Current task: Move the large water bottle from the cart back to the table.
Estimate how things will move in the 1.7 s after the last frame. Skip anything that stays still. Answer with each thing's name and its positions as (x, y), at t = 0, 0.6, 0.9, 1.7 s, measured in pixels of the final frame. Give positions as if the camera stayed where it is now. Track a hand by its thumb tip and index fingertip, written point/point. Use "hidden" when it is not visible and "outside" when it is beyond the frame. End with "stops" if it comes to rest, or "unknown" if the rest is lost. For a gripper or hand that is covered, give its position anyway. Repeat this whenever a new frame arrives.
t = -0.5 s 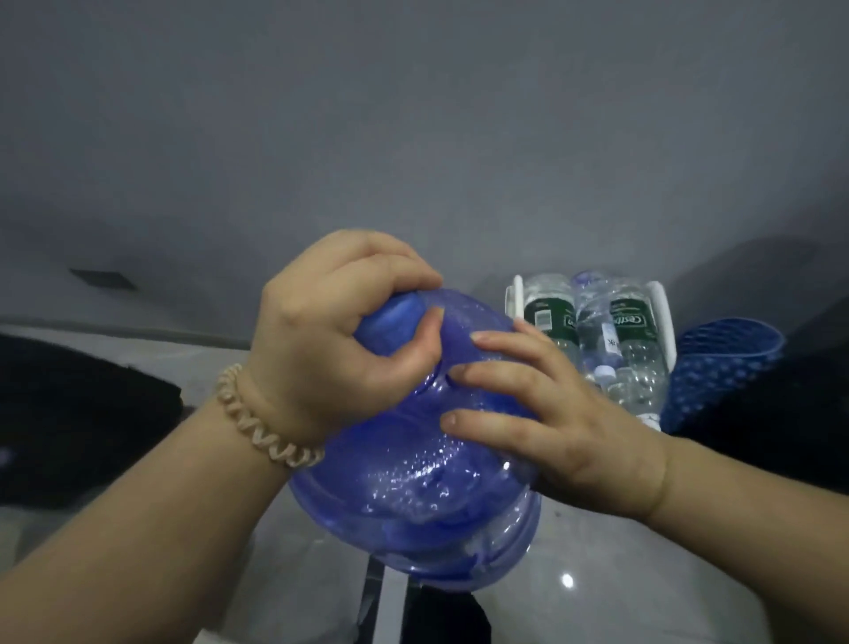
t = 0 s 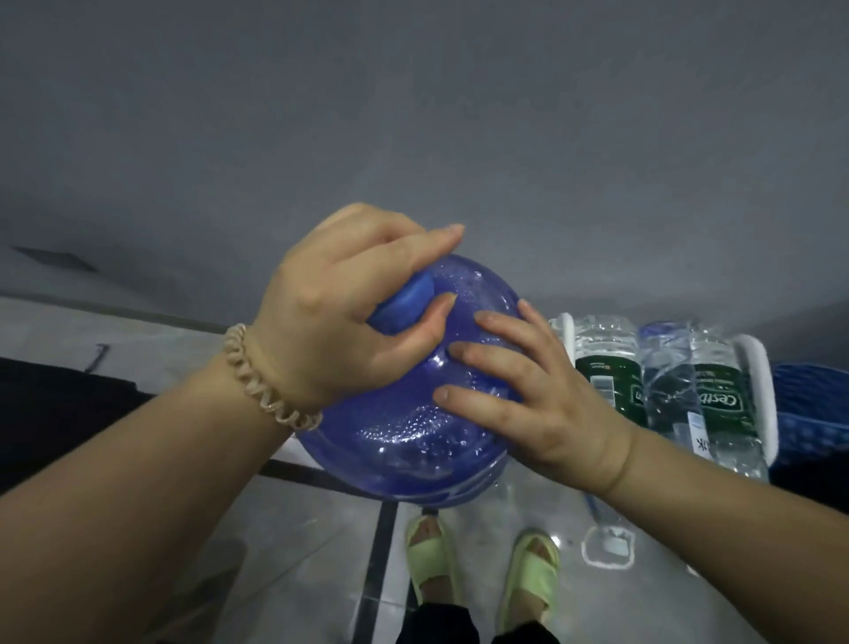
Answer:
large blue water bottle: (411, 385) (437, 315) (438, 313) (456, 338)
left hand: (445, 279)/(446, 227) (456, 258)/(457, 225) (454, 262)/(457, 235) (486, 297)/(483, 300)
right hand: (466, 387)/(442, 372) (464, 328)/(453, 316) (461, 333)/(451, 319) (494, 362)/(480, 351)

